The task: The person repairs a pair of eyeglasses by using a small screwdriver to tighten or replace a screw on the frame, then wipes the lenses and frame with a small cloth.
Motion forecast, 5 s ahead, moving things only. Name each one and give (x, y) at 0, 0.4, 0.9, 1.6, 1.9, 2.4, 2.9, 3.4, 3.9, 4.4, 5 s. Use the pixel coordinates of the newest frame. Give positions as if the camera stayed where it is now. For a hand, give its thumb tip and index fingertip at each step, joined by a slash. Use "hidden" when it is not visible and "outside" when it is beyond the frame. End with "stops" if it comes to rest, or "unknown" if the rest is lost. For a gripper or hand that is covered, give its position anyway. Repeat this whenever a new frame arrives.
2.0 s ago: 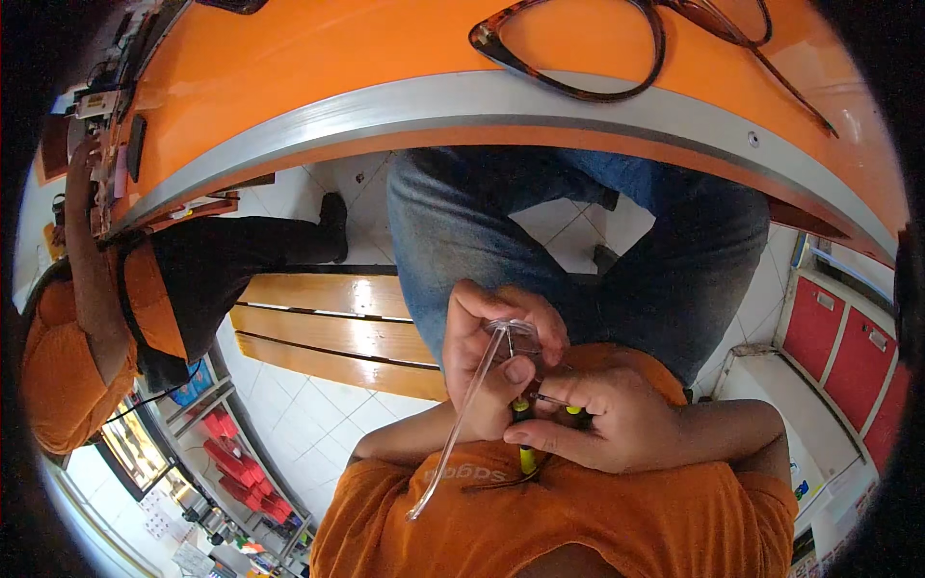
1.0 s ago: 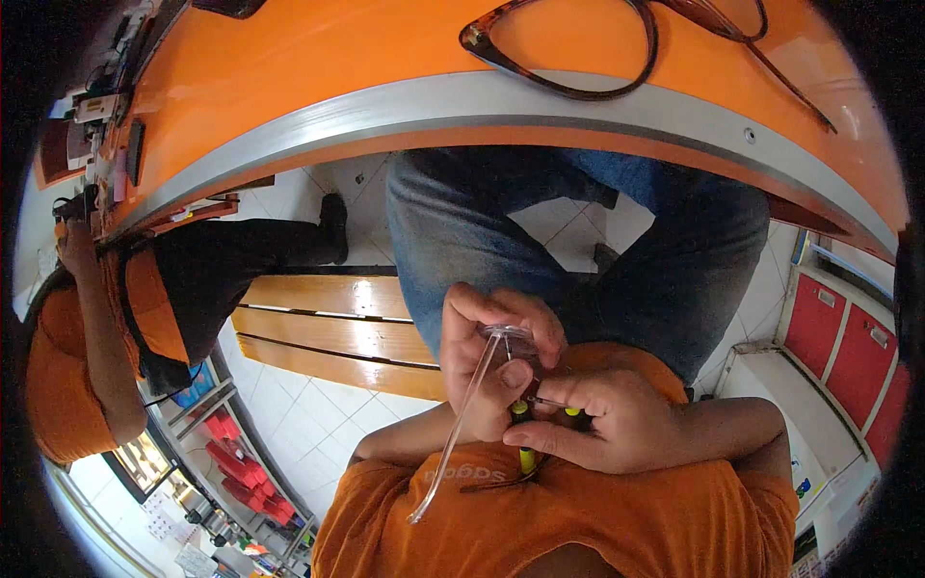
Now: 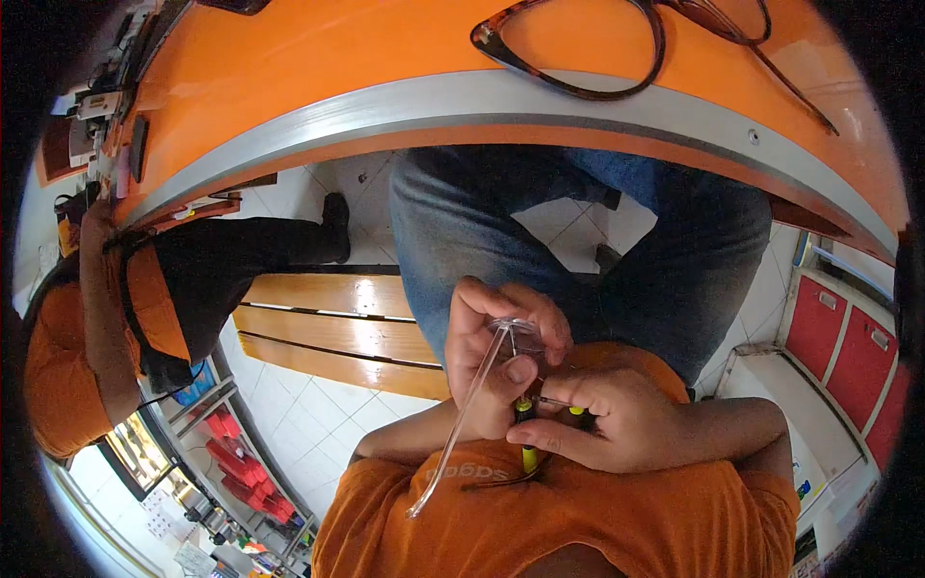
black and yellow screwdriver: (580, 412) (579, 413) (576, 413) (608, 369) (614, 305) (569, 330) (571, 333) (566, 334) (557, 337) (621, 317) (624, 337)
left hand: (531, 360)/(505, 308) (532, 361)/(503, 309) (525, 364)/(502, 311) (527, 376)/(497, 323) (527, 370)/(497, 321) (525, 371)/(495, 323) (525, 372)/(496, 324) (525, 369)/(495, 321) (527, 364)/(501, 323) (537, 358)/(507, 320) (532, 364)/(505, 328)
right hand: (523, 446)/(537, 422) (523, 447)/(530, 423) (521, 448)/(532, 423) (593, 394)/(592, 375) (614, 338)/(581, 311) (619, 345)/(583, 312) (626, 356)/(583, 315) (618, 355)/(579, 315) (622, 346)/(584, 323) (630, 349)/(588, 302) (637, 361)/(611, 334)

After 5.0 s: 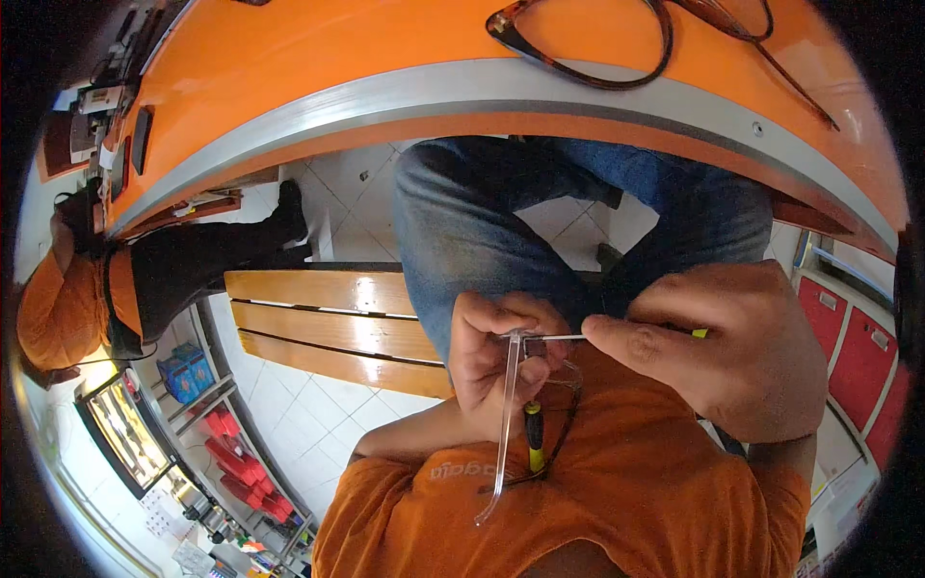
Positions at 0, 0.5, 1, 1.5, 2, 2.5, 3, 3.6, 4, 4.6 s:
clear-framed eyeglasses: (526, 371) (528, 369) (528, 367) (529, 369) (516, 355) (494, 335) (496, 322) (497, 327) (532, 355) (477, 444)
black and yellow screwdriver: (630, 334) (622, 336) (619, 330) (620, 330) (664, 339) (603, 349) hidden (662, 277) (725, 276) (634, 393)
black and yellow screwdriver: (533, 416) (533, 416) (533, 416) (533, 416) (533, 416) (558, 378) (824, 101) hidden hidden hidden
left hand: (538, 360)/(511, 324) (541, 358)/(519, 321) (536, 354)/(514, 317) (535, 352)/(513, 316) (529, 342)/(503, 307) (509, 299)/(484, 266) (452, 250)/(451, 227) (488, 249)/(471, 234) (544, 275)/(527, 254) (495, 368)/(491, 343)
right hand: (643, 358)/(618, 331) (646, 354)/(641, 318) (647, 348)/(642, 311) (644, 353)/(646, 308) (673, 337)/(680, 315) (554, 397)/(560, 369) (819, 57)/(825, 58) (641, 314)/(652, 274) (716, 313)/(728, 258) (663, 418)/(655, 381)

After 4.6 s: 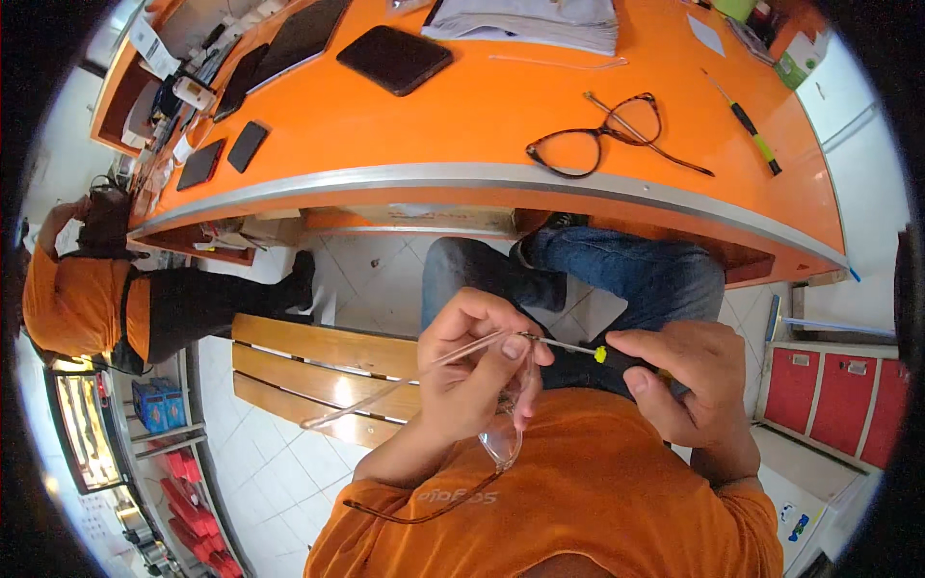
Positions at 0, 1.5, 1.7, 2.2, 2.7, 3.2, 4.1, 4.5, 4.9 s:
clear-framed eyeglasses: (499, 402) (532, 361) (534, 357) (533, 360) (538, 367) (539, 370) stops
black and yellow screwdriver: (607, 355) (621, 340) (622, 340) (624, 340) (628, 346) (631, 343) (635, 349) stops
left hand: (515, 337)/(512, 322) (546, 321)/(548, 309) (546, 319)/(548, 307) (546, 326)/(549, 310) (546, 330)/(554, 314) (550, 337)/(555, 320) stops
right hand: (631, 376)/(618, 341) (646, 347)/(626, 328) (647, 343)/(625, 328) (648, 331)/(629, 334) (656, 340)/(643, 341) (652, 347)/(643, 340) (639, 361)/(644, 339) (638, 366)/(647, 339) (634, 372)/(640, 343)

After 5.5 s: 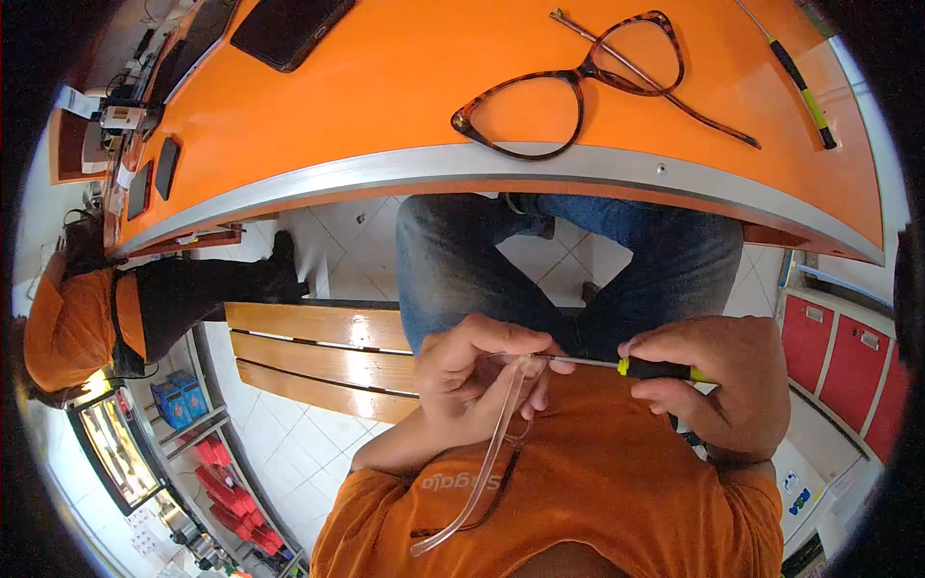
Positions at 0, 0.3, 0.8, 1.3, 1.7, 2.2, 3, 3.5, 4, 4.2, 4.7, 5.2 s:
black and yellow screwdriver: (630, 367) (626, 368) (625, 370) (627, 368) (624, 371) (627, 370) (609, 362) (616, 364) (623, 365) (624, 366) (631, 365) (604, 356)
left hand: (531, 361)/(536, 340) (529, 361)/(534, 339) (528, 361)/(530, 340) (529, 360)/(532, 339) (527, 362)/(529, 340) (527, 362)/(530, 342) (516, 358)/(508, 332) (522, 354)/(519, 331) (528, 354)/(527, 335) (532, 354)/(530, 337) (524, 356)/(514, 325) (517, 338)/(526, 313)
right hand: (632, 395)/(646, 353) (629, 395)/(643, 357) (634, 394)/(640, 352) (634, 393)/(645, 357) (636, 391)/(647, 354) (632, 398)/(644, 350) (627, 377)/(629, 357) (636, 375)/(638, 355) (623, 389)/(637, 351) (626, 393)/(637, 351) (643, 373)/(656, 364) (608, 376)/(596, 343)

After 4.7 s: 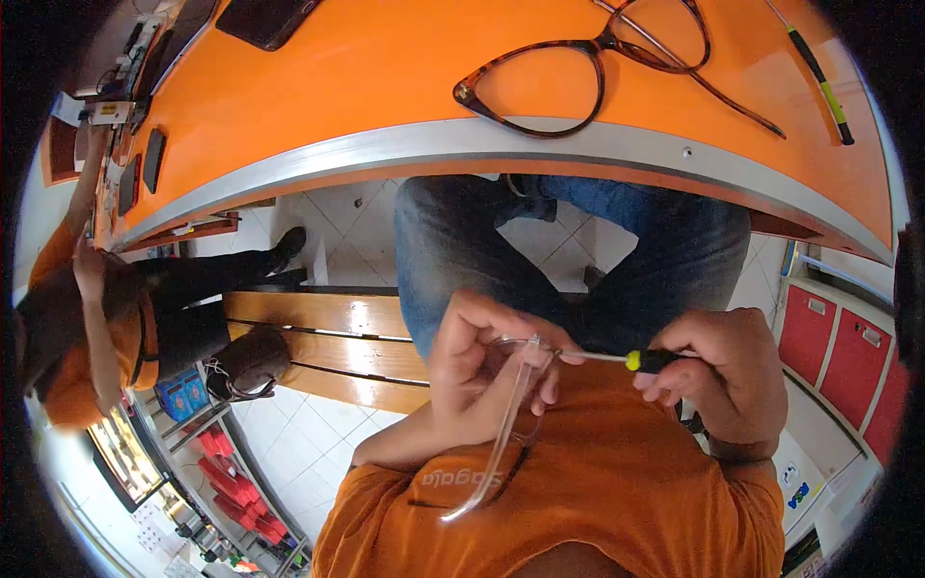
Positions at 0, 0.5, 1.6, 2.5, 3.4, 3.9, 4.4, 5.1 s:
clear-framed eyeglasses: (525, 390) (516, 383) (521, 380) (533, 390) (538, 396) (542, 399) (545, 396) (519, 399)
black and yellow screwdriver: (640, 361) (612, 350) (585, 367) (585, 360) (579, 373) (579, 375) (576, 368) (575, 359)
left hand: (529, 351)/(518, 318) (521, 332)/(530, 305) (519, 334)/(516, 303) (538, 349)/(536, 324) (542, 352)/(544, 332) (540, 355)/(544, 334) (537, 347)/(543, 328) (523, 357)/(517, 337)
right hand: (655, 371)/(666, 359) (616, 372)/(604, 336) (599, 371)/(589, 348) (595, 390)/(588, 363) (586, 385)/(579, 385) (583, 381)/(577, 380) (582, 373)/(576, 385) (600, 374)/(581, 341)

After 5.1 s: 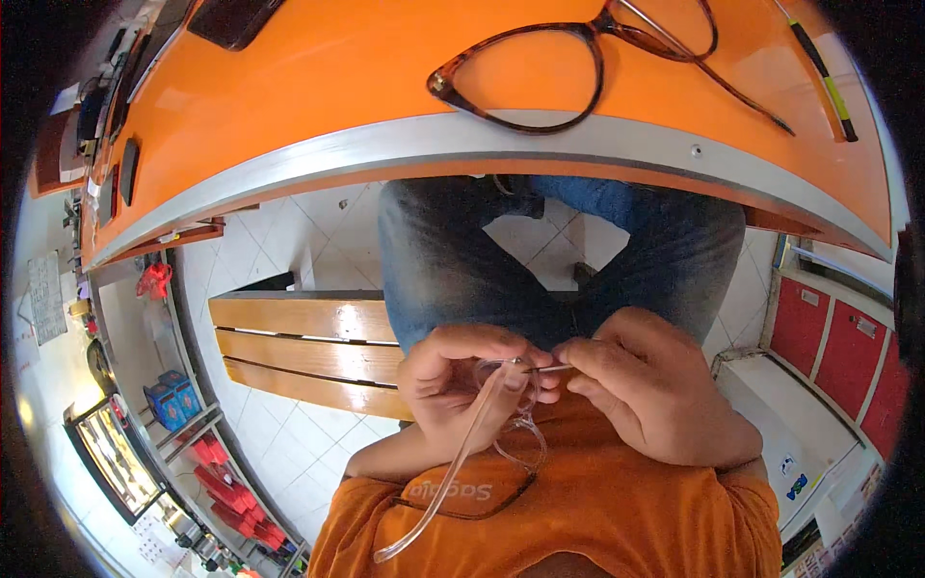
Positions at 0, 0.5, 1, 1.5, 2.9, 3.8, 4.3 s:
black and yellow screwdriver: (569, 367) (568, 369) (567, 371) (565, 372) (626, 379) (624, 386) (635, 383)
left hand: (515, 367)/(507, 347) (509, 365)/(506, 357) (512, 372)/(506, 354) (523, 372)/(517, 357) (502, 366)/(518, 348) (515, 369)/(521, 351) (524, 372)/(527, 356)
right hand: (596, 381)/(575, 348) (607, 406)/(565, 347) (610, 403)/(567, 351) (631, 394)/(582, 350) (631, 405)/(632, 365) (640, 394)/(631, 370) (644, 396)/(641, 368)

